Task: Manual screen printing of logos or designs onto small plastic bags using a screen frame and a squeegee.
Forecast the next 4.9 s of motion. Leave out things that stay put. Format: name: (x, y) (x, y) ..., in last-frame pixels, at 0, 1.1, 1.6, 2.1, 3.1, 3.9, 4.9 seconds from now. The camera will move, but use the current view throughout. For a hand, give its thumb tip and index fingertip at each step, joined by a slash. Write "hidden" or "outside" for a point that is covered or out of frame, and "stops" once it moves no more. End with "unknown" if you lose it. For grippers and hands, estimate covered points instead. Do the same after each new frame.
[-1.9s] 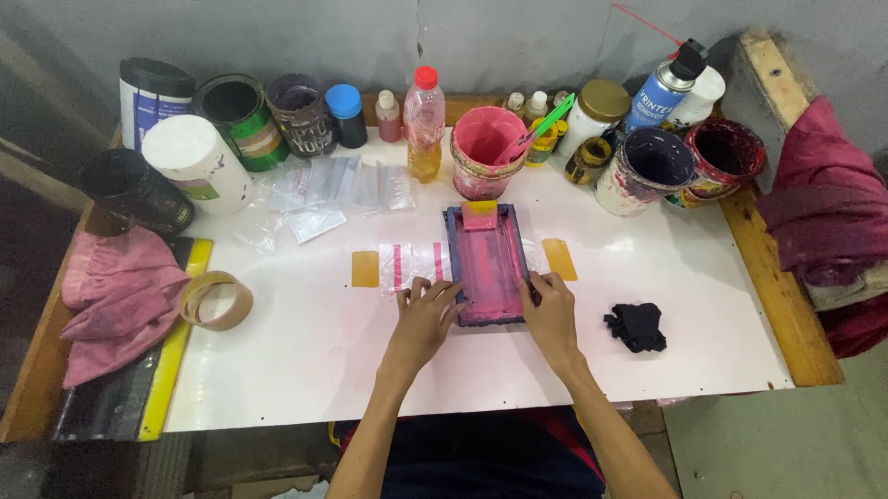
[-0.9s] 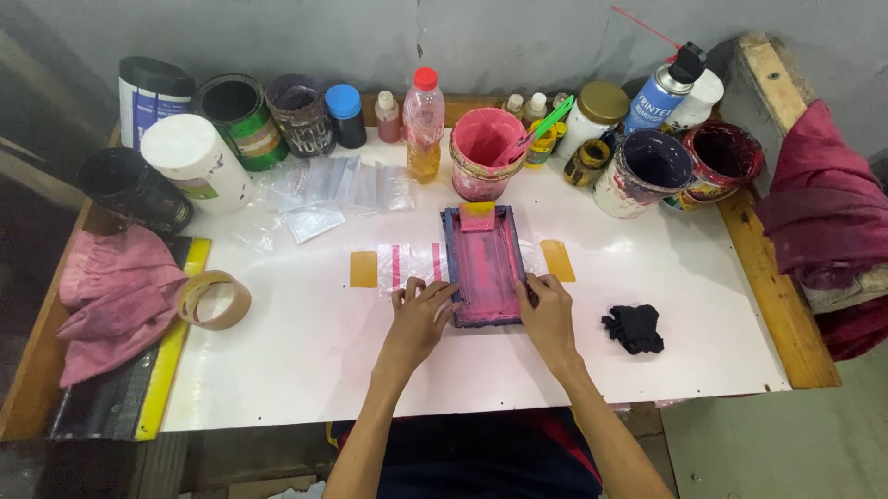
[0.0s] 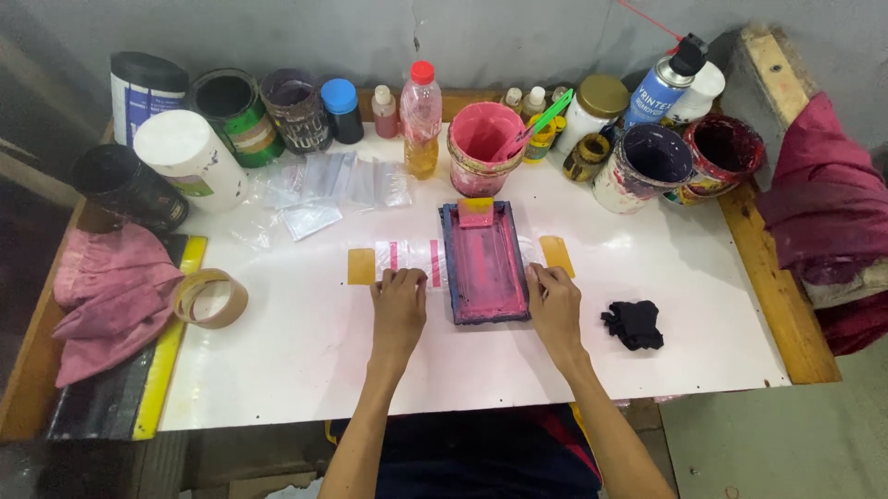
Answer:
left hand: (420, 287)/(426, 281) (456, 289)/(453, 265) stops
right hand: (529, 271)/(530, 266) (483, 222)/(466, 199) (484, 216)/(457, 196) (484, 210)/(474, 193) (474, 209)/(469, 207) (486, 224)/(475, 225) (481, 224)/(475, 227)

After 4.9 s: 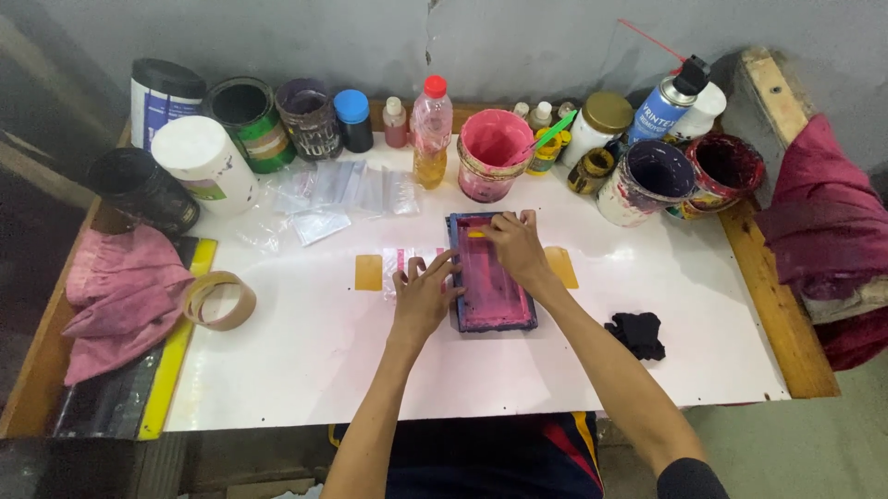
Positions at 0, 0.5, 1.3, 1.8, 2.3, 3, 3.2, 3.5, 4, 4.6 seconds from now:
small yellow squeegee with pink ink: (481, 233) (490, 291) (476, 225) (476, 251) (483, 302) (475, 219) (475, 215) (475, 217) stops
right hand: (489, 232)/(483, 235) (501, 292)/(494, 295) (494, 228)/(485, 228) (490, 257)/(486, 256) (505, 311)/(496, 313) (491, 220)/(481, 217) (487, 218)/(479, 212) (484, 216)/(477, 210) (489, 213)/(476, 207) (487, 212)/(478, 201)

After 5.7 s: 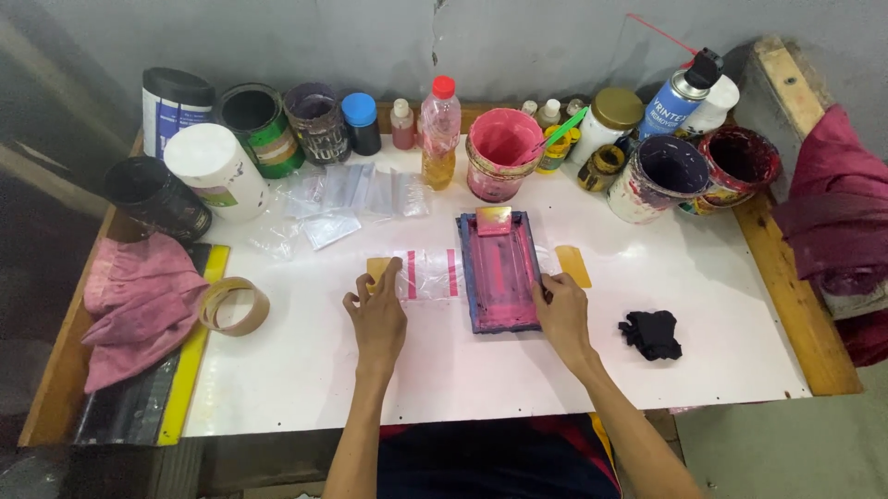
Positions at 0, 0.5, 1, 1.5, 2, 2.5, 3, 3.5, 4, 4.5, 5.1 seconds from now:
small blue screen frame with pink ink: (501, 272) (573, 263) (558, 273) (543, 270) stops
small yellow squeegee with pink ink: (494, 220) (494, 220) (494, 220) (494, 220) (494, 220) (494, 220) (494, 220) (494, 220) (494, 220) (494, 220) (529, 221)
left hand: (391, 300)/(398, 267) (393, 301)/(399, 267) (432, 302)/(447, 274) (497, 319)/(520, 299) (494, 320)/(518, 299) (492, 321)/(517, 297) (489, 307)/(513, 283) (487, 307)/(514, 285) (489, 307)/(515, 285) (488, 307)/(514, 285) (491, 298)/(511, 286)
right hand: (534, 284)/(537, 278) (610, 287)/(613, 277) (594, 289)/(597, 279) (579, 283)/(580, 275) (576, 283)/(583, 272) (581, 276)/(583, 263) (575, 242)/(578, 230) (576, 274)/(578, 262) (576, 273)/(578, 261) (575, 273)/(576, 261) (534, 215)/(522, 206)

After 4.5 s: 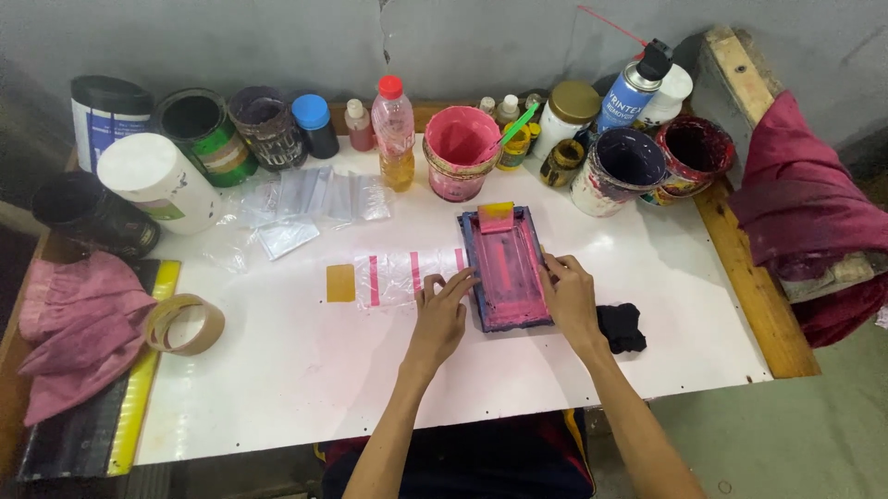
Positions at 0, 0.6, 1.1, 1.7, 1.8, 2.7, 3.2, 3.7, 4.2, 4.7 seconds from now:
small yellow squeegee with pink ink: (497, 216) (489, 218) (485, 232) (485, 239) (484, 239) (484, 230) (490, 236) (501, 284) (499, 279) (484, 228)
left hand: (454, 309)/(479, 285) (456, 300)/(476, 286) (456, 294)/(476, 287) (458, 294)/(477, 285) (458, 293)/(476, 286) (463, 291)/(478, 286) stops
right hand: (540, 269)/(541, 257) (499, 212)/(487, 203) (505, 230)/(495, 230) (502, 232)/(493, 230) (504, 230)/(497, 230) (505, 219)/(498, 223) (511, 229)/(499, 232) (524, 280)/(509, 283) (525, 271)/(508, 269) (508, 221)/(498, 229)

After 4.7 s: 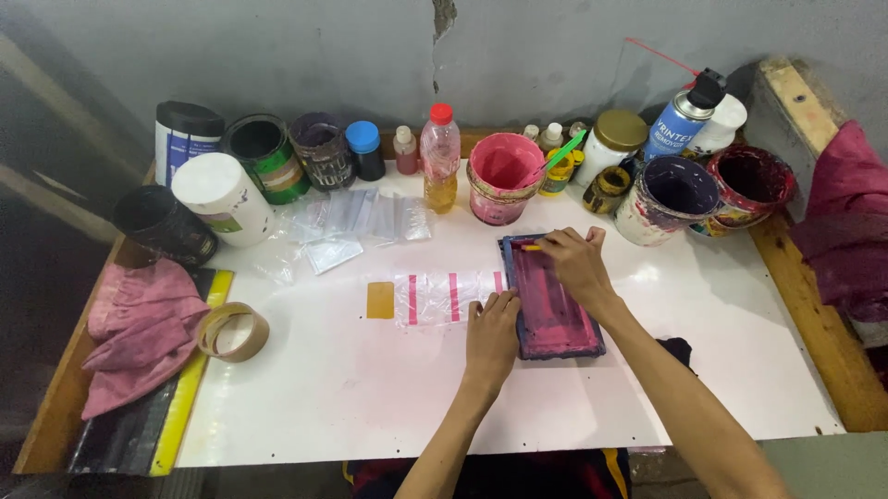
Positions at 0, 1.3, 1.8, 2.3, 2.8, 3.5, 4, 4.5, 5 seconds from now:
small yellow squeegee with pink ink: (537, 248) (557, 297) (532, 249) (538, 303) (563, 283) (551, 269) (563, 335) (543, 247) (546, 308)
right hand: (551, 246)/(540, 255) (576, 301)/(555, 297) (545, 244)/(535, 252) (555, 300)/(543, 307) (580, 286)/(558, 282) (565, 267)/(551, 271) (582, 336)/(570, 342) (558, 247)/(540, 245) (565, 310)/(553, 314)

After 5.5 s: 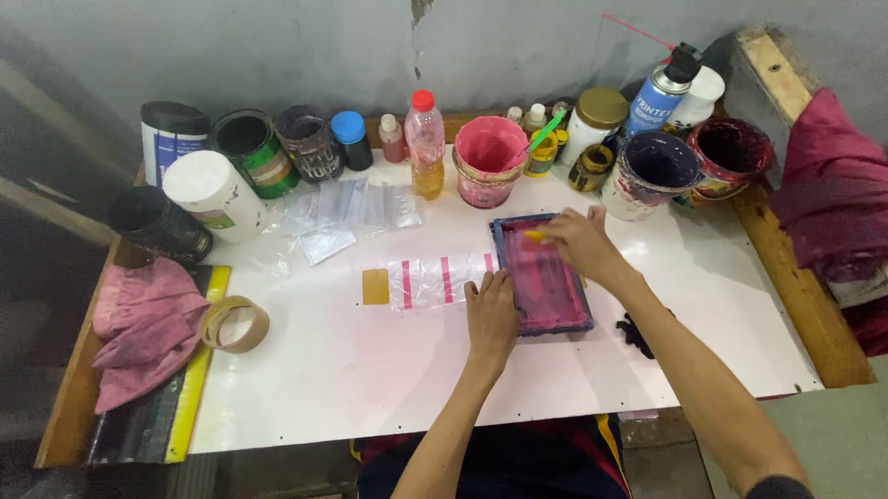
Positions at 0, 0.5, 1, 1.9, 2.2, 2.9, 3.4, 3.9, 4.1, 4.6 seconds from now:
small blue screen frame with pink ink: (541, 274) (541, 274) (541, 274) (542, 275) (543, 273) (616, 272) (457, 292) (304, 317) (294, 320) (294, 322)
left hand: (508, 300)/(514, 285) (504, 298)/(514, 287) (493, 292)/(509, 282) (382, 307)/(394, 281) (385, 309)/(395, 282) (388, 325)/(398, 276) (401, 307)/(413, 288) (276, 341)/(257, 321) (269, 348)/(248, 327) (336, 314)/(314, 282)
right hand: (549, 237)/(536, 236) (532, 224)/(525, 216) (579, 249)/(570, 229) (576, 291)/(580, 283) (580, 289)/(581, 281) (661, 295)/(664, 285) (498, 301)/(499, 291) (351, 325)/(353, 318) (339, 329)/(341, 324) (413, 307)/(400, 304)

